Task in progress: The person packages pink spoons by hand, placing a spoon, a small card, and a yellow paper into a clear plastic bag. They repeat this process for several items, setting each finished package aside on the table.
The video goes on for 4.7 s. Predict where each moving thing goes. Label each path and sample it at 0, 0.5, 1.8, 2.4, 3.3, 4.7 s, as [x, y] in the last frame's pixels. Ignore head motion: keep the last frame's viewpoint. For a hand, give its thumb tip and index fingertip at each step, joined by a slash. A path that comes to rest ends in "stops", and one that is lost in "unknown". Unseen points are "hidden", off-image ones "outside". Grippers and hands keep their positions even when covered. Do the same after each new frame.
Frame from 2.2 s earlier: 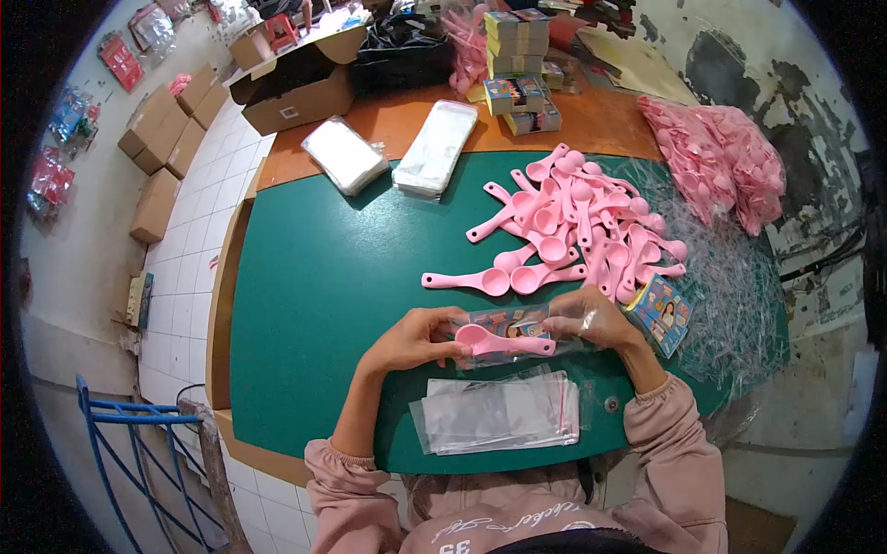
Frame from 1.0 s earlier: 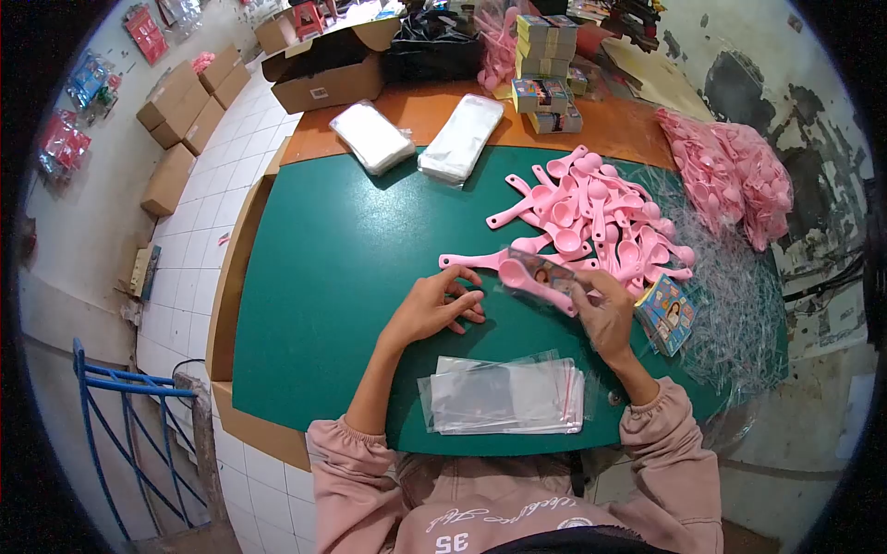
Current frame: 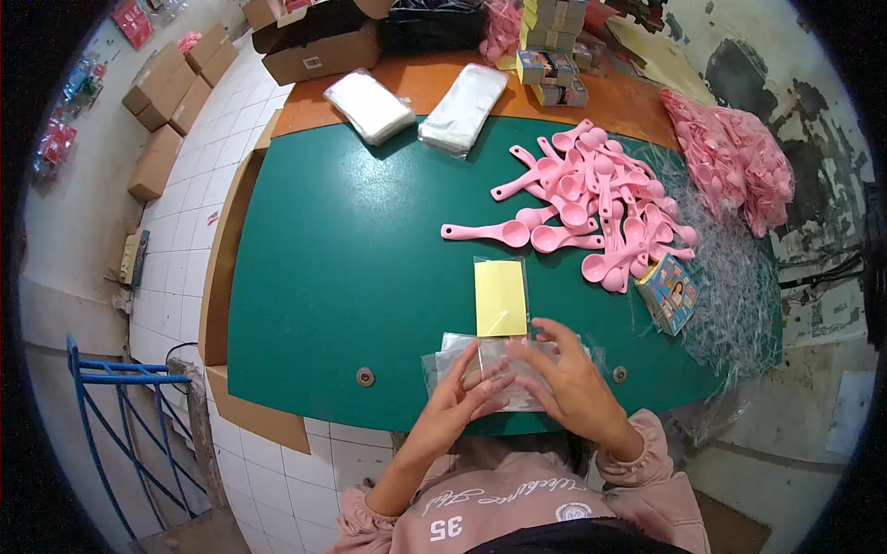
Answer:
clear bag with pink spoon and card: [500, 306] [496, 303] [501, 295] [512, 303] [509, 302] [289, 214]
pink plastic spoon: [611, 259] [611, 259] [611, 259] [611, 259] [611, 259] [603, 315]
left hand: [484, 379]/[478, 343] [482, 379]/[495, 366] [483, 351]/[494, 359] [487, 367]/[491, 370] [492, 352]/[483, 341] [530, 321]/[529, 318]
right hand: [527, 381]/[517, 345] [509, 393]/[505, 370] [673, 317]/[672, 312] [546, 360]/[548, 339] [541, 338]/[542, 329] [634, 307]/[644, 291]

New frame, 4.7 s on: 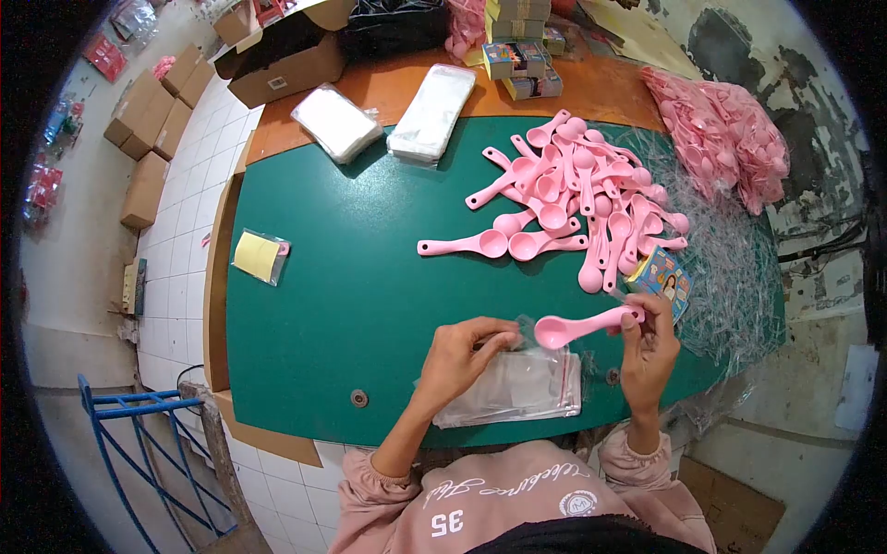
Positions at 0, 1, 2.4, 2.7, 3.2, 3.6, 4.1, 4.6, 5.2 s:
pink plastic spoon: [585, 325] [550, 345] [373, 305] [436, 320] [486, 330] [488, 332] [494, 330] [470, 348] [499, 316]
clear plastic bag: [510, 350] [520, 365] [357, 286] [451, 295] [519, 314] [518, 329] [525, 319] [490, 337] [508, 303]
picture card with yellow back: [661, 281] [661, 281] [656, 293] [663, 286] [665, 282] [583, 295] [567, 317] [502, 334] [502, 302]
left hand: [511, 335]/[511, 331] [523, 349]/[529, 333] [304, 268]/[352, 246] [430, 244]/[461, 260] [519, 286]/[534, 296] [517, 284]/[525, 293] [523, 293]/[527, 294] [513, 302]/[497, 229] [466, 320]/[480, 267]
right hand: [618, 316]/[628, 298] [578, 328]/[596, 321] [647, 263]/[647, 244] [681, 286]/[690, 273] [693, 262]/[693, 254] [622, 273]/[615, 256] [576, 296]/[570, 279] [519, 304]/[504, 275] [542, 309]/[548, 302]

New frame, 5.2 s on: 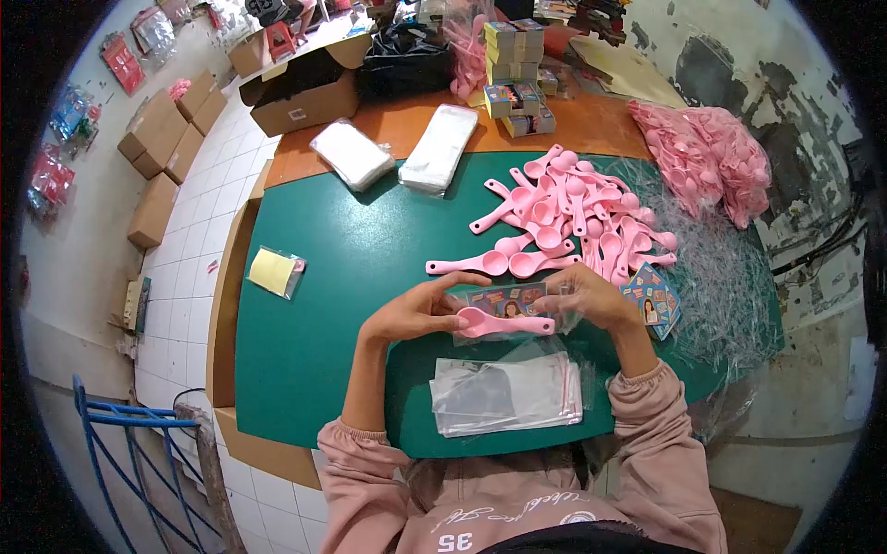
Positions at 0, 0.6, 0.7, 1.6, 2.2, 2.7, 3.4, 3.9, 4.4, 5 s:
clear plastic bag: [510, 312] [518, 275] [500, 285] [502, 272] [501, 273] [500, 274] [504, 275] [502, 272] [448, 254] [303, 270]
picture card with yellow back: [504, 303] [511, 264] [498, 276] [501, 259] [500, 261] [497, 261] [504, 268] [501, 265] [447, 249] [301, 265]
left hand: [471, 326]/[483, 280] [476, 294]/[497, 298] [484, 306]/[502, 304] [492, 319]/[476, 279] [488, 321]/[473, 272] [496, 317]/[509, 315] [488, 316]/[486, 309] [486, 297]/[479, 293] [429, 289]/[425, 253] [527, 356]/[519, 340]
right hand: [541, 316]/[547, 311] [534, 289]/[535, 274] [514, 320]/[510, 293] [504, 336]/[505, 317] [500, 339]/[502, 327] [626, 271]/[623, 247] [525, 315]/[529, 302] [530, 287]/[530, 288] [540, 241]/[545, 227] [570, 248]/[566, 234]

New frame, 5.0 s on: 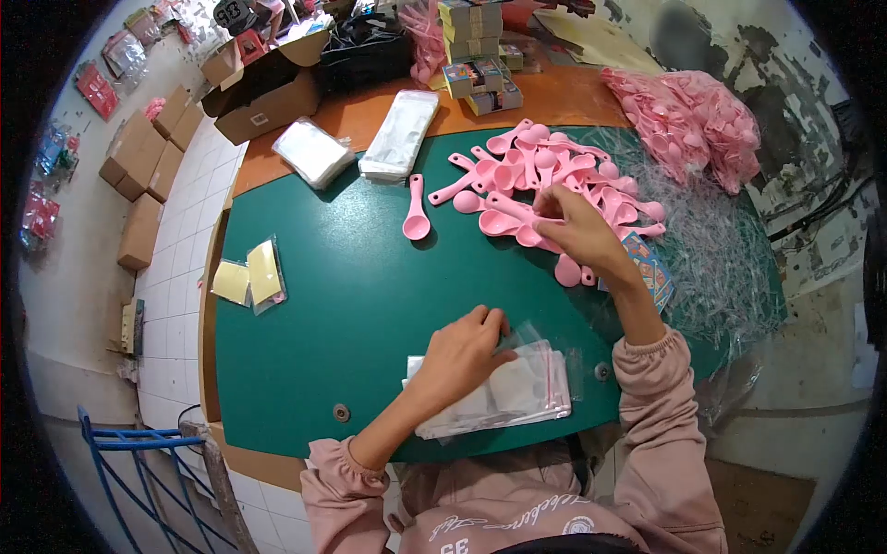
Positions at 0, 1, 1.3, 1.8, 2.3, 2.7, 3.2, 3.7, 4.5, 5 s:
pink plastic spoon: [524, 213] [517, 256] [512, 271] [473, 321] [461, 342] [464, 346] [457, 344] [466, 354] [473, 287] hidden
clear plastic bag: [510, 353] [469, 314] [473, 304] [477, 311] [481, 317] [491, 319] [481, 325] [488, 345] [489, 282] [465, 292]
picture card with yellow back: [649, 271] [649, 271] [649, 271] [649, 271] [649, 271] [638, 267] [538, 282] [498, 345] [473, 273] [457, 280]
left hand: [504, 347]/[493, 331] [470, 285]/[470, 269] [470, 282]/[470, 266] [465, 280]/[478, 297] [471, 268]/[497, 286] [489, 288]/[504, 305] [486, 291]/[498, 304] [499, 311]/[476, 245] [443, 278]/[448, 261] [461, 318]/[492, 331]
right hand: [541, 226]/[536, 210] [539, 239]/[541, 224] [534, 246]/[527, 232] [509, 276]/[501, 266] [545, 319]/[533, 286] [651, 270]/[656, 246] [565, 257]/[564, 239] [500, 317]/[513, 302] [525, 300]/[506, 281] [497, 344]/[486, 298]

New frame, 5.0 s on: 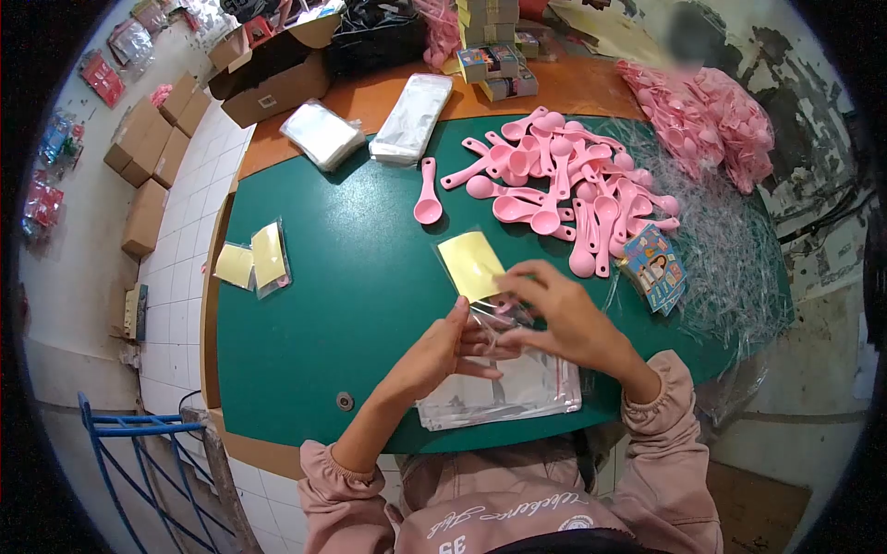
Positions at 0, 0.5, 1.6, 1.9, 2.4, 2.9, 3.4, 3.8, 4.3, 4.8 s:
clear plastic bag: [478, 278] [470, 260] [464, 261] [467, 260] [473, 253] [464, 251] [463, 251] [333, 243] [263, 253] [263, 253]
picture card with yellow back: [471, 265] [467, 247] [461, 247] [464, 246] [472, 241] [464, 246] [463, 246] [331, 238] [260, 248] [260, 248]
pink plastic spoon: [547, 209] [547, 209] [547, 209] [547, 209] [547, 209] [547, 209] [547, 209] [550, 214] [570, 241] [554, 297]
left hand: [473, 305]/[504, 320] [484, 315]/[488, 290] [461, 289]/[460, 274] [463, 290]/[460, 275] [455, 301]/[452, 280] [460, 300]/[452, 300] [460, 295]/[453, 270] [324, 288]/[318, 259] [511, 353]/[514, 328] [509, 341]/[504, 333]
right hand: [510, 333]/[500, 285] [505, 345]/[502, 323] [666, 226]/[664, 188] [499, 295]/[497, 284] [511, 291]/[515, 282] [500, 272]/[507, 269] [499, 273]/[494, 257] [560, 230]/[547, 209] [558, 252]/[545, 213] [577, 280]/[570, 276]

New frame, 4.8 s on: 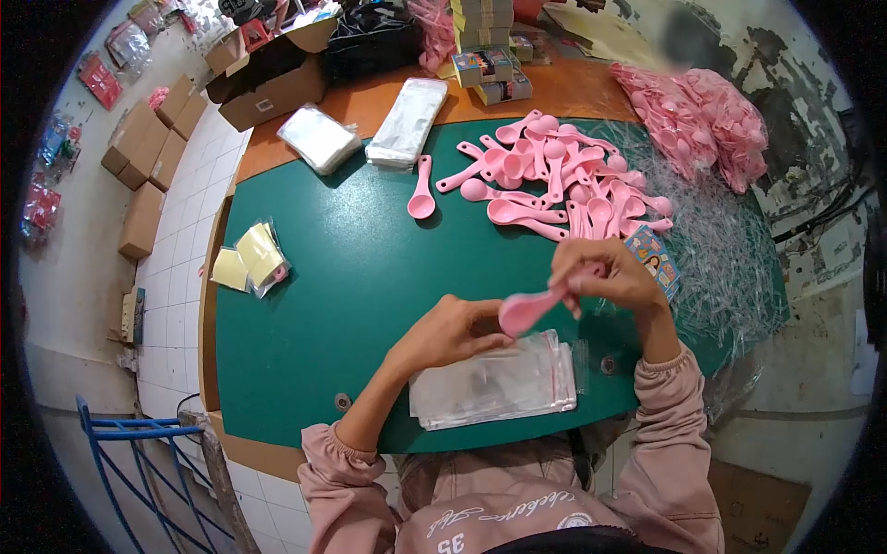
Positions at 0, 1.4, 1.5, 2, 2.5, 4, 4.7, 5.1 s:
pink plastic spoon: [547, 298] [523, 263] [523, 261] [513, 277] [454, 326] [451, 327] [481, 305] hidden
clear plastic bag: [499, 357] [484, 308] [484, 305] [489, 305] [481, 305] [480, 311] [494, 288] [471, 259]
picture card with yellow back: [651, 260] [651, 260] [651, 260] [651, 260] [651, 260] [525, 286] [487, 280] [462, 241]
left hand: [504, 342]/[499, 333] [483, 285]/[487, 281] [484, 282]/[489, 276] [489, 281]/[495, 270] [495, 261]/[512, 280] [490, 279]/[498, 285] [447, 311]/[453, 252] [452, 296]/[436, 264]
right hand: [570, 281]/[563, 277] [559, 234]/[555, 224] [561, 234]/[558, 223] [541, 249]/[541, 231] [545, 304]/[520, 274] [539, 270]/[533, 246] [526, 296]/[542, 290] [500, 319]/[487, 274]

